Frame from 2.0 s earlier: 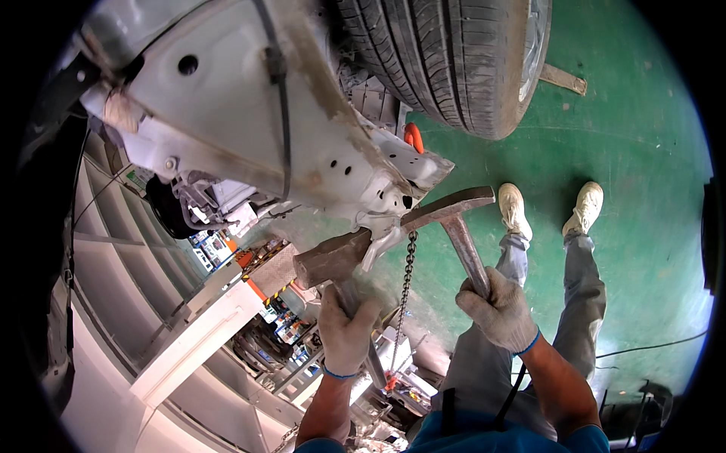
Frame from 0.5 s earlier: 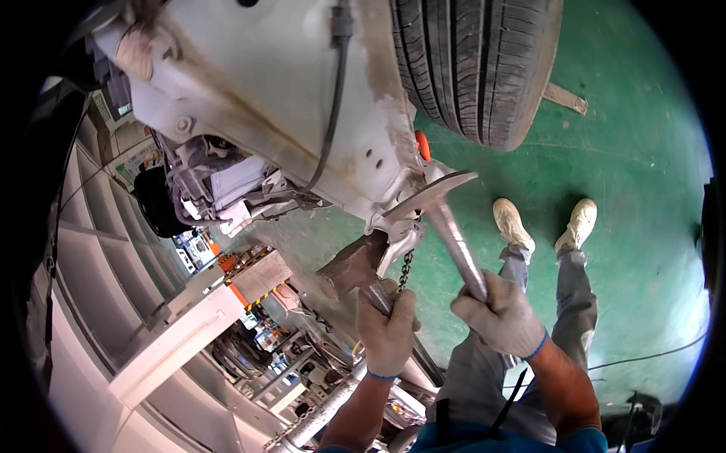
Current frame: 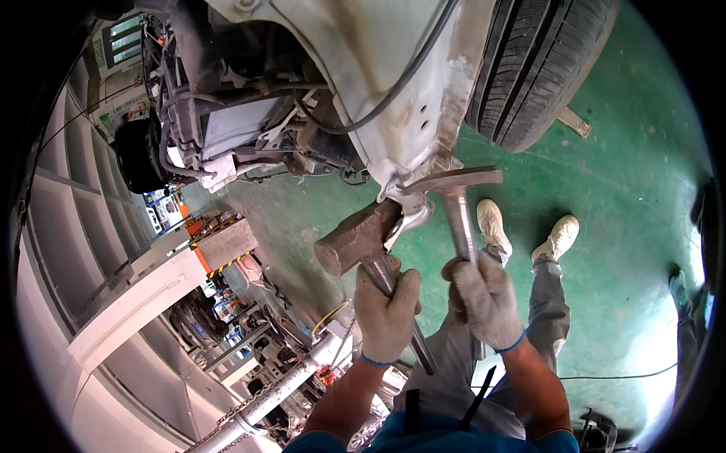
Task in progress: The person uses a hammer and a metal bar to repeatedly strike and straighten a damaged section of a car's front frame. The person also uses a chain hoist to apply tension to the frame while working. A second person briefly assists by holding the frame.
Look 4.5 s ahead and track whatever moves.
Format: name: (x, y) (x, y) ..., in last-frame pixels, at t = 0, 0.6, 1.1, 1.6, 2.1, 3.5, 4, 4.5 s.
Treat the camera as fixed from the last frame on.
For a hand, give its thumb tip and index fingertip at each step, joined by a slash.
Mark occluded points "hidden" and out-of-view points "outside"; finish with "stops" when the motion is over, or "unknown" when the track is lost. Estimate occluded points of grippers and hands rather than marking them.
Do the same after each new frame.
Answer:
short sledgehammer with rusty block head: (368, 251) (366, 248) (365, 253) (360, 254) (345, 269) (328, 259) (349, 242) (332, 242)
steel body hammer with slim chisel head: (461, 224) (461, 216) (587, 191) (444, 228) (441, 244) (441, 240) (449, 235) (447, 235)
left hand: (413, 272)/(396, 268) (412, 273)/(395, 266) (415, 274)/(399, 266) (412, 275)/(396, 265) (400, 284)/(382, 281) (359, 273)/(355, 281) (368, 260)/(365, 239) (357, 265)/(358, 232)
right hand: (466, 264)/(453, 279) (459, 268)/(457, 275) (512, 238)/(498, 251) (448, 281)/(459, 280) (440, 293)/(433, 301) (437, 290)/(436, 296) (445, 286)/(448, 289) (445, 287)/(452, 288)

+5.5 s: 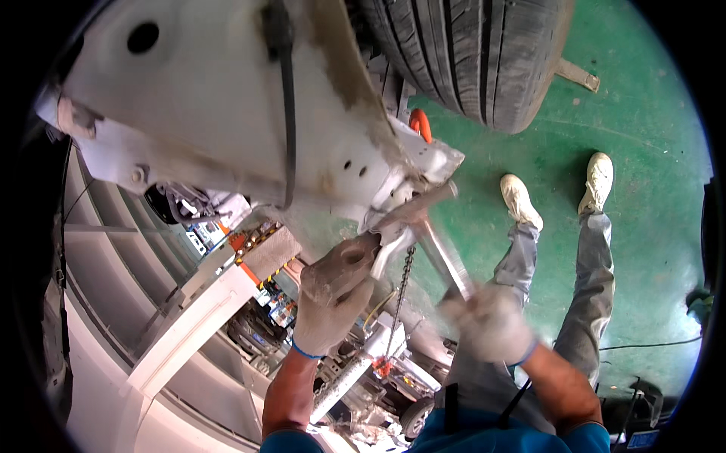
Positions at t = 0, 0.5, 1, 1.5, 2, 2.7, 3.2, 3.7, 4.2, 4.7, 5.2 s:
short sledgehammer with rusty block head: (339, 273) (341, 271) (344, 275) (344, 274) (344, 274) (346, 279) (350, 279) (353, 275) stops
steel body hammer with slim chisel head: (439, 249) (460, 240) (601, 188) (434, 253) (477, 225) (434, 258) (585, 177) (536, 232) (450, 247) (469, 230) (449, 239)
left hand: (367, 285)/(367, 265) (371, 284)/(368, 260) (373, 283)/(376, 265) (381, 279)/(374, 269) (384, 285)/(381, 293) (389, 286)/(386, 279) (392, 285)/(391, 278) (399, 281)/(397, 281) (400, 280)/(399, 282) (403, 283)/(400, 287) (404, 275)/(405, 283)
right hand: (481, 294)/(483, 287) (471, 299)/(480, 304) (513, 267)/(509, 270) (447, 306)/(464, 301) (468, 290)/(475, 283) (457, 311)/(475, 298) (525, 268)/(526, 257) (505, 276)/(511, 282) (463, 294)/(475, 292) (457, 298)/(472, 287) (451, 301)/(467, 287)

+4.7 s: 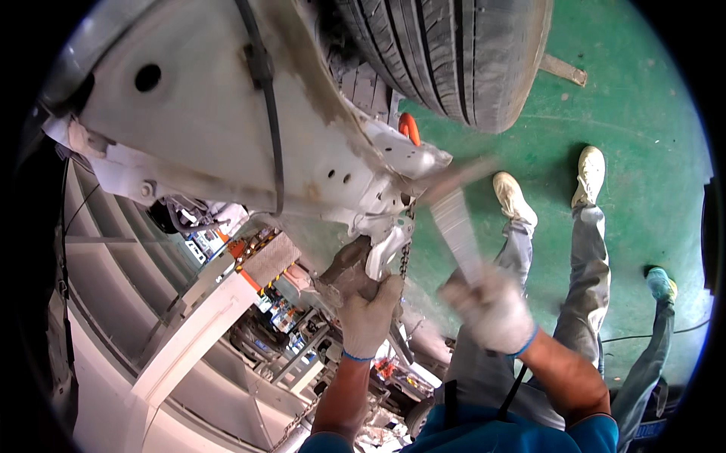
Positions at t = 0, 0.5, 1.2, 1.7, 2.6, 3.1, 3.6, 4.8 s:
short sledgehammer with rusty block head: (349, 276) (350, 276) (370, 264) (365, 318) (519, 162) (535, 171) (546, 179) (546, 179)
steel body hammer with slim chisel head: (457, 231) (439, 240) (495, 207) (600, 191) (583, 107) (582, 90) (570, 92) (574, 105)
left hand: (396, 284)/(393, 288) (397, 277)/(398, 284) (408, 271)/(408, 272) (382, 309)/(385, 308) (521, 164)/(518, 167) (520, 160)/(510, 161) (459, 169)/(446, 170) (382, 182)/(381, 172)
right hand: (447, 297)/(462, 286) (441, 300)/(458, 286) (441, 300)/(458, 290) (579, 234)/(578, 242) (602, 122)/(606, 111) (602, 98)/(607, 94) (594, 99)/(597, 99) (590, 116)/(589, 102)

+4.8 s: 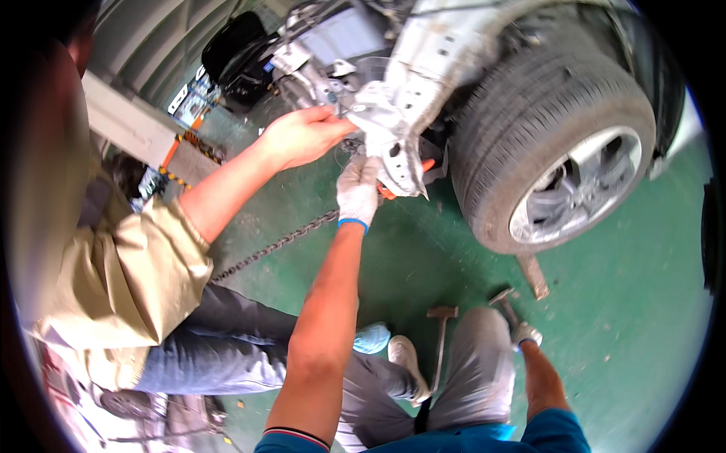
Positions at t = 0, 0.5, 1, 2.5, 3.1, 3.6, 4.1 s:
left hand: (376, 161)/(381, 161) (392, 164)/(390, 163) (392, 180)/(385, 175) (294, 273)/(288, 265) (404, 273)/(405, 263) (428, 319)/(422, 311) (423, 327)/(415, 318)
right hand: (516, 333)/(523, 325) (514, 104)/(511, 94) (513, 125)/(504, 102) (504, 116)/(500, 101) (510, 80)/(513, 68) (518, 72)/(526, 73) (520, 75)/(522, 75)

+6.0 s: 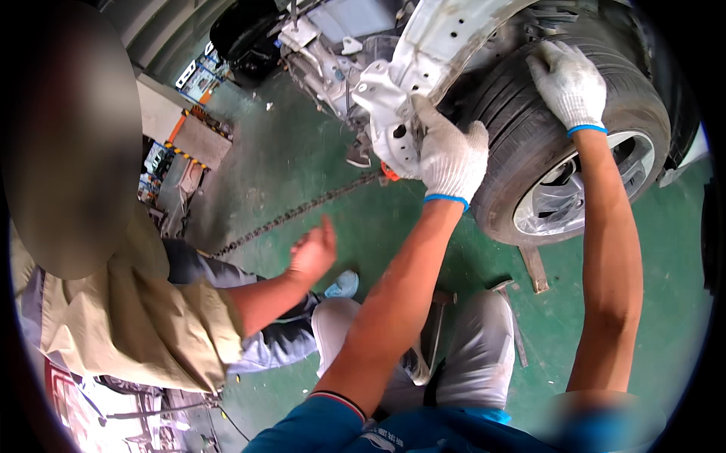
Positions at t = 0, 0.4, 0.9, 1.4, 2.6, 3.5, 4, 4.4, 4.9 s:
left hand: (472, 124)/(418, 103) (442, 319)/(446, 301) (471, 325)/(471, 309) (477, 314)/(479, 301) (452, 318)/(459, 292) (384, 107)/(388, 100) (394, 99)/(392, 90) (347, 144)/(360, 143) (479, 193)/(463, 164)
right hand: (536, 55)/(544, 53) (531, 59)/(535, 52) (539, 63)/(547, 51) (543, 62)/(551, 48) (532, 65)/(539, 56) (536, 65)/(545, 57) (539, 62)/(546, 52) (542, 63)/(546, 48) (543, 69)/(552, 64)

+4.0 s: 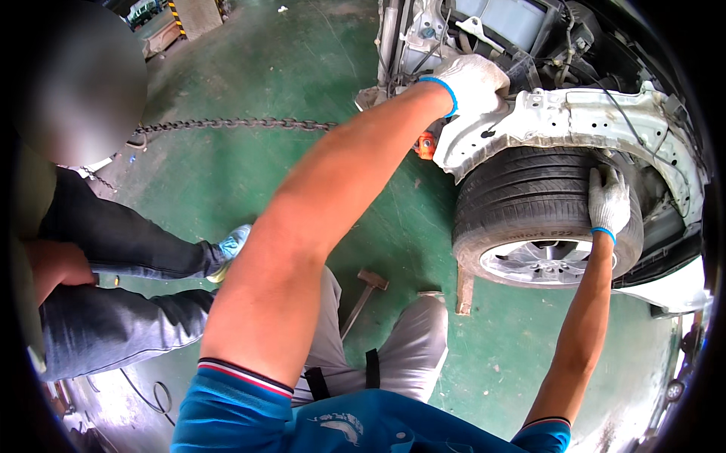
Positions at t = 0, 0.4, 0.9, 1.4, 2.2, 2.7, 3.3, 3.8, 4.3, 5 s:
left hand: (501, 106)/(497, 95) (418, 99)/(432, 108) (497, 220)/(488, 185) (423, 114)/(419, 105) (417, 92)/(414, 82) (312, 229)/(306, 219) (310, 243)/(302, 234) (332, 242)/(322, 233) (344, 247)/(339, 230) (375, 334)/(376, 328)
right hand: (597, 170)/(604, 167) (597, 172)/(605, 165) (600, 179)/(605, 180) (600, 176)/(601, 177) (602, 174)/(601, 173) (609, 178)/(608, 171) (607, 186)/(608, 185) (597, 172)/(602, 172) (594, 171)/(599, 167) (603, 180)/(608, 175)

